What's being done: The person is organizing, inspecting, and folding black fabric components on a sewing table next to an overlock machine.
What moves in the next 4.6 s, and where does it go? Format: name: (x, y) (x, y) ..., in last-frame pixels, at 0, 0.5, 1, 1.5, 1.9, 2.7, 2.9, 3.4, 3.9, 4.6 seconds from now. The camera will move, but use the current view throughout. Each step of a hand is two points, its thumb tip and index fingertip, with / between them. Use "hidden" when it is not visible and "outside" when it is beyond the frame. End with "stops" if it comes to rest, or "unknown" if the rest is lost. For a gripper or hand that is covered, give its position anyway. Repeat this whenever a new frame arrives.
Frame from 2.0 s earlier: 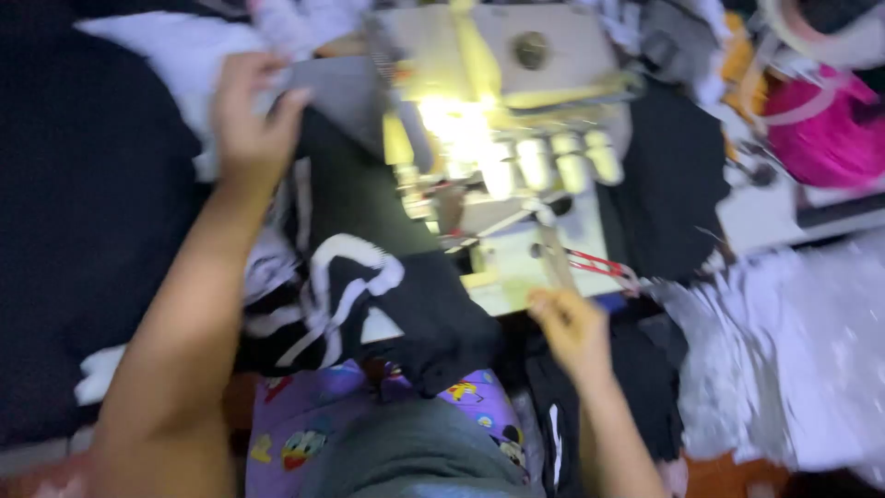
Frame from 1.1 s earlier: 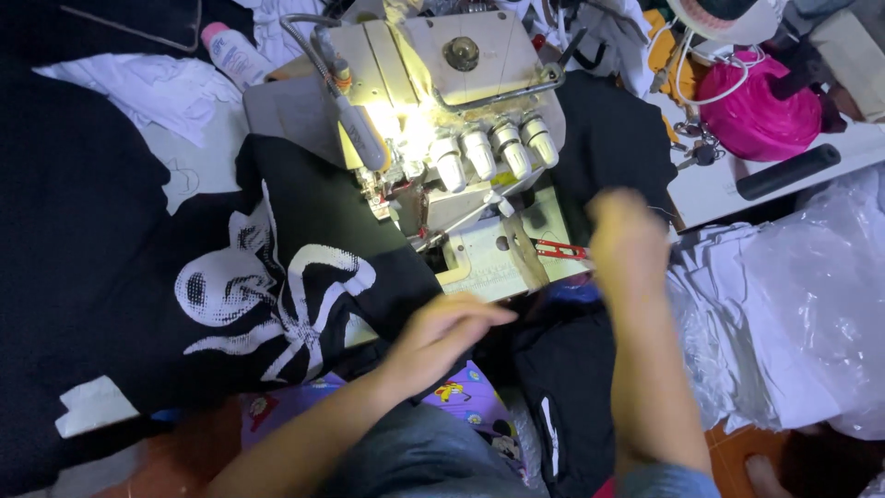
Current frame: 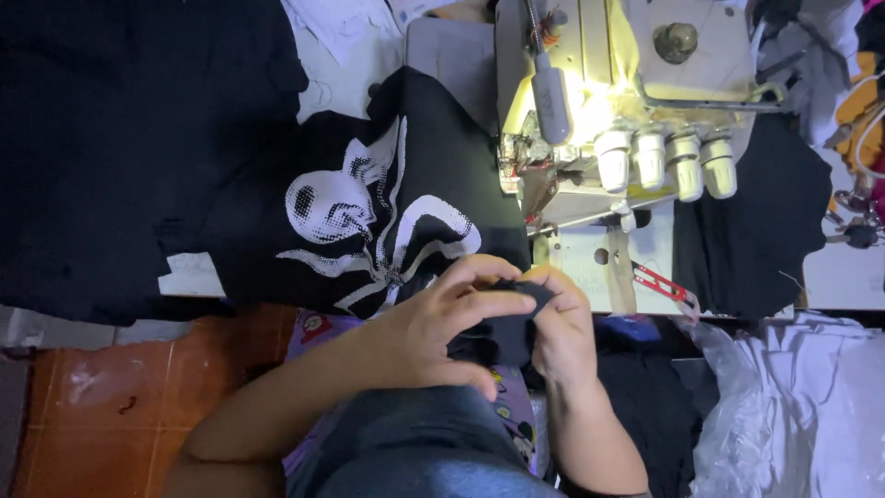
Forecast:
black T-shirt with white print: (380, 214) (380, 214) (380, 214) (380, 214) (345, 200) (355, 203) (355, 204) (354, 201) (372, 212) (350, 179)
black sleeve piece: (498, 325) (453, 281) (428, 231) (435, 229) (452, 237) (466, 232) (467, 236) (472, 238) (455, 234) (458, 258)
left hand: (497, 398)/(528, 307) (483, 206)/(461, 154) (455, 149)/(444, 119) (464, 153)/(457, 129) (496, 247)/(476, 171) (509, 266)/(503, 191) (515, 259)/(511, 189) (497, 264)/(513, 195) (404, 268)/(378, 168) (426, 243)/(445, 227)
right hand: (522, 294)/(524, 293) (488, 313)/(494, 306) (472, 278)/(471, 272) (473, 273)/(476, 266) (483, 301)/(497, 317) (498, 312)/(519, 338) (498, 303)/(517, 329) (499, 291)/(504, 310) (508, 329)/(518, 344) (452, 337)/(457, 328)

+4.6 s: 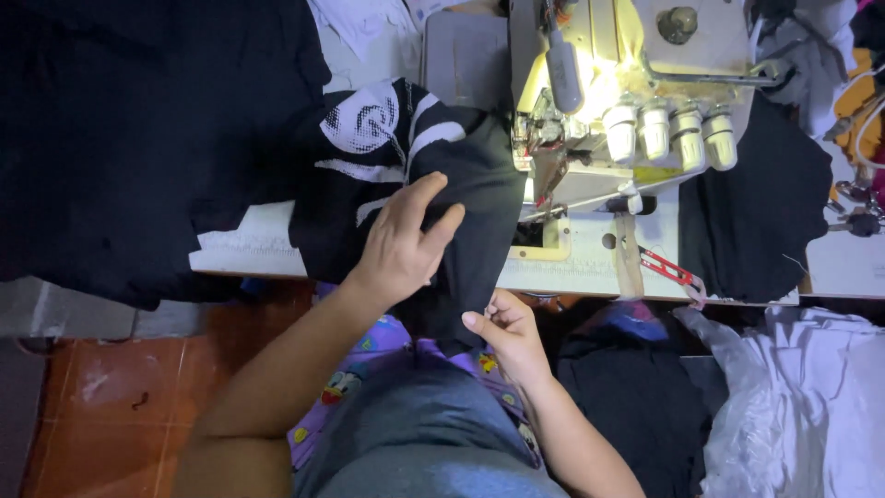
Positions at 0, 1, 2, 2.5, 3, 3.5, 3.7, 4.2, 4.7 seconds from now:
black T-shirt with white print: (366, 173) (395, 182) (376, 181) (341, 190) (341, 170) (333, 163) (358, 181) (365, 182) (371, 184)
black sleeve piece: (477, 228) (475, 223) (478, 187) (470, 157) (464, 154) (474, 153) (466, 182) (466, 176) (470, 185)
left hand: (445, 220)/(463, 202) (499, 295)/(497, 296) (479, 241)/(470, 206) (219, 56)/(176, 2) (457, 200)/(450, 198) (473, 145)/(470, 153) (493, 277)/(481, 288) (480, 250)/(480, 279) (480, 295)/(502, 299)
right hand: (466, 317)/(471, 308) (496, 316)/(506, 335) (504, 283)/(503, 290) (463, 317)/(480, 319) (501, 263)/(496, 258) (480, 278)/(478, 273) (483, 297)/(483, 304) (492, 284)/(489, 291) (489, 297)/(487, 302)

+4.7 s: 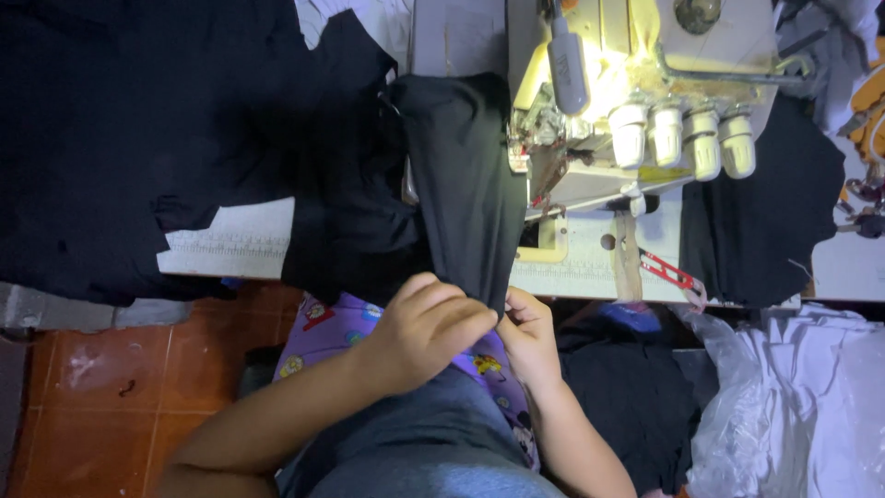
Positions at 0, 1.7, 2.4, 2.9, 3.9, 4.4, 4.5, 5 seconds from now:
black T-shirt with white print: (353, 187) (353, 180) (381, 216) (388, 260) (447, 356) (414, 237) (427, 223) (463, 204)
black sleeve piece: (463, 187) (457, 136) (434, 67) hidden hidden hidden hidden hidden
left hand: (472, 316)/(495, 319) (500, 293)/(512, 238) (458, 148)/(460, 128) (406, 330)/(396, 335) (316, 431)/(322, 415) (450, 29)/(441, 26) (458, 39)/(449, 38) (432, 57)/(422, 41)
right hand: (483, 304)/(480, 309) (507, 280)/(496, 275) (506, 222)/(529, 192) (514, 250)/(507, 241) (755, 351)/(775, 362) (512, 340)/(524, 355) (518, 336)/(525, 352) (657, 247)/(660, 249)

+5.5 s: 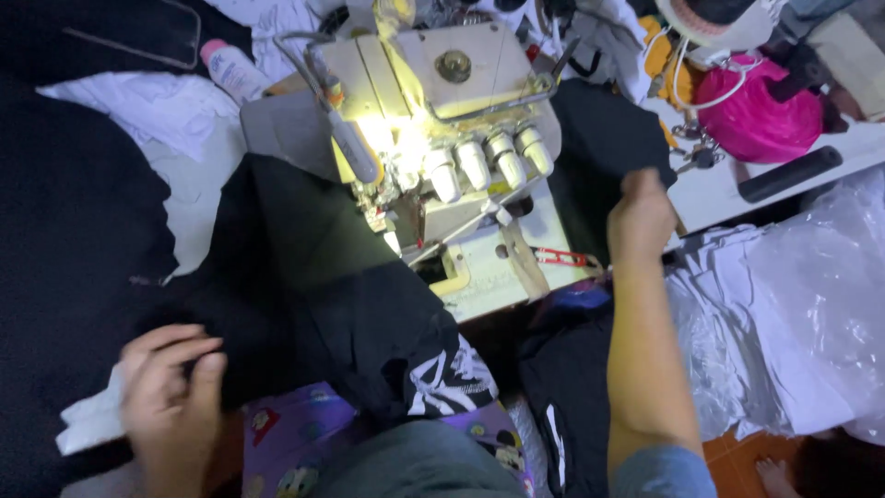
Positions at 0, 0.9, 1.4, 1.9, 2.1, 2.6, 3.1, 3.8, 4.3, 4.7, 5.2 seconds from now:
black T-shirt with white print: (339, 290) (339, 290) (339, 290) (339, 290) (211, 319) (227, 306) (221, 308) (233, 296) (256, 289) (264, 299) (261, 292)
black sleeve piece: (608, 152) (412, 379) (335, 300) (347, 306) (357, 316) (365, 311) (359, 299) (331, 280) (345, 285) (342, 285) (336, 238)
left hand: (219, 353)/(224, 348) (368, 382)/(366, 375) (310, 228)/(288, 196) (337, 241)/(323, 226) (369, 290)/(327, 230) (388, 293)/(356, 237) (375, 275)/(348, 219) (93, 231)/(38, 212) (310, 328)/(311, 322) (366, 389)/(375, 380) (369, 308)/(376, 310)
right hand: (632, 196)/(627, 190) (432, 391)/(443, 393) (372, 335)/(369, 335) (376, 327)/(388, 308) (391, 323)/(401, 325) (409, 332)/(431, 352) (408, 339)/(423, 358) (353, 384)/(349, 362) (387, 376)/(379, 361) (402, 383)/(397, 381) (407, 324)/(406, 333)

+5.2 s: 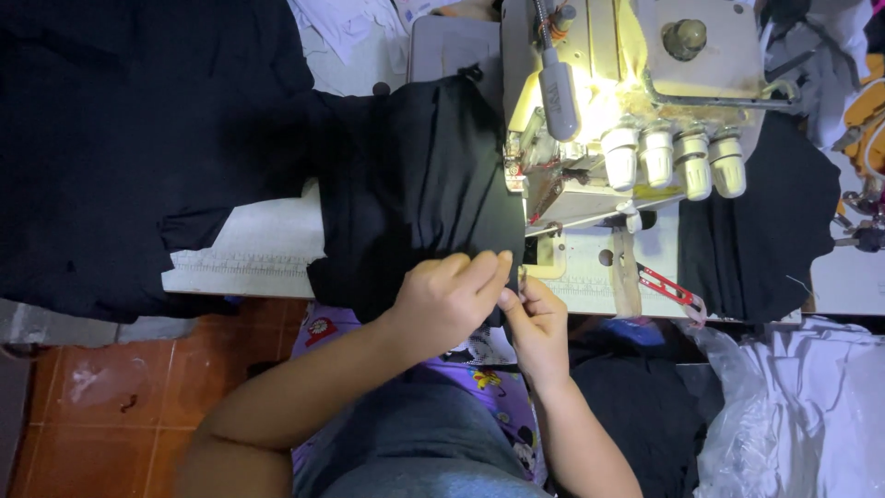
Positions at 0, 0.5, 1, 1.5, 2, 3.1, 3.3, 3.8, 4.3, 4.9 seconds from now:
black T-shirt with white print: (387, 208) (401, 219) (365, 235) (315, 196) (330, 173) (338, 228) (337, 225) (340, 226) (335, 195) (361, 216)
black sleeve piece: (463, 180) (459, 173) (439, 160) (448, 164) (454, 185) (461, 207) (462, 203) (461, 198) (436, 143) (418, 93)
left hand: (497, 262)/(500, 266) (411, 278)/(402, 224) (232, 179)/(204, 124) (417, 194)/(418, 198) (467, 299)/(462, 317) (450, 337)/(467, 348) (459, 355)/(469, 360) (386, 278)/(370, 228) (488, 255)/(493, 242) (442, 170)/(450, 147)
right hand: (501, 290)/(497, 298) (493, 345)/(492, 356) (453, 346)/(470, 350) (471, 300)/(468, 303) (478, 318)/(477, 328) (474, 364)/(469, 357) (478, 364)/(469, 348) (491, 362)/(477, 355) (489, 275)/(483, 270) (496, 246)/(513, 223)

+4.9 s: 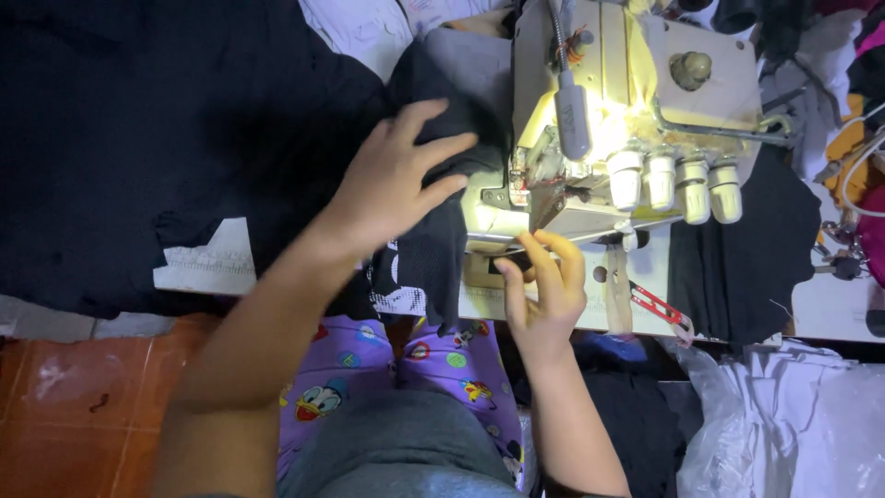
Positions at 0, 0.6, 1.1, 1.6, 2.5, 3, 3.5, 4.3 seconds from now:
black T-shirt with white print: (373, 221) (380, 262) (418, 379) (553, 464) (632, 445) hidden hidden hidden
second black T-shirt: hidden (117, 145) (117, 145) (117, 145) (117, 145) (172, 123) (217, 154) (275, 151)
left hand: (454, 180)/(463, 158) (382, 329)/(406, 353) outside/(482, 467) outside (556, 384)/(575, 379) (305, 203)/(307, 194) (346, 264)/(330, 223) (407, 302)/(405, 296)
right hand: (504, 258)/(523, 237) (379, 448)/(373, 441) (463, 441)/(434, 414) (615, 477)/(613, 472) outside (442, 390)/(436, 351) (389, 339)/(396, 293) (412, 271)/(409, 255)

